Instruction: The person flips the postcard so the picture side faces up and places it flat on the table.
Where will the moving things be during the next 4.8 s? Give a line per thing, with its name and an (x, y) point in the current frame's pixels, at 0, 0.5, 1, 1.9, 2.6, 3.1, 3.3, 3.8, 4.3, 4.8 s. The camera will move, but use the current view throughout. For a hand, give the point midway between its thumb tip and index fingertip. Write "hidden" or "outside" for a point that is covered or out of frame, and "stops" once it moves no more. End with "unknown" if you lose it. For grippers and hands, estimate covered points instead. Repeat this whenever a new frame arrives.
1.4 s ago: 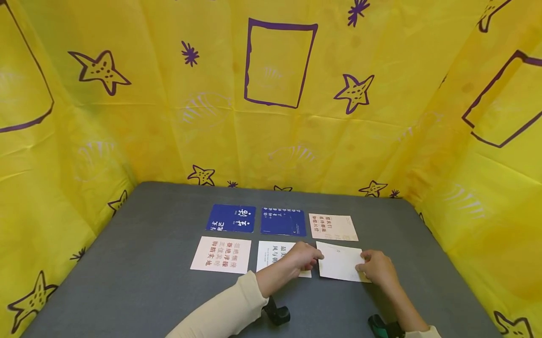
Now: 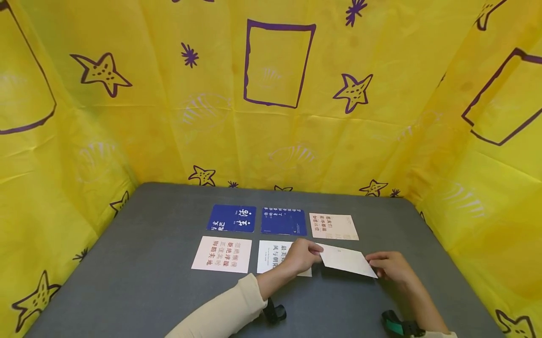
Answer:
left hand: (320, 259) (320, 256) (319, 256) (318, 255) (314, 249) (314, 249) (315, 251) (315, 254) (315, 258) (315, 261)
right hand: (366, 266) (369, 262) (368, 257) (368, 254) (366, 255) (367, 256) (367, 256) (368, 258) (369, 261) (369, 266)

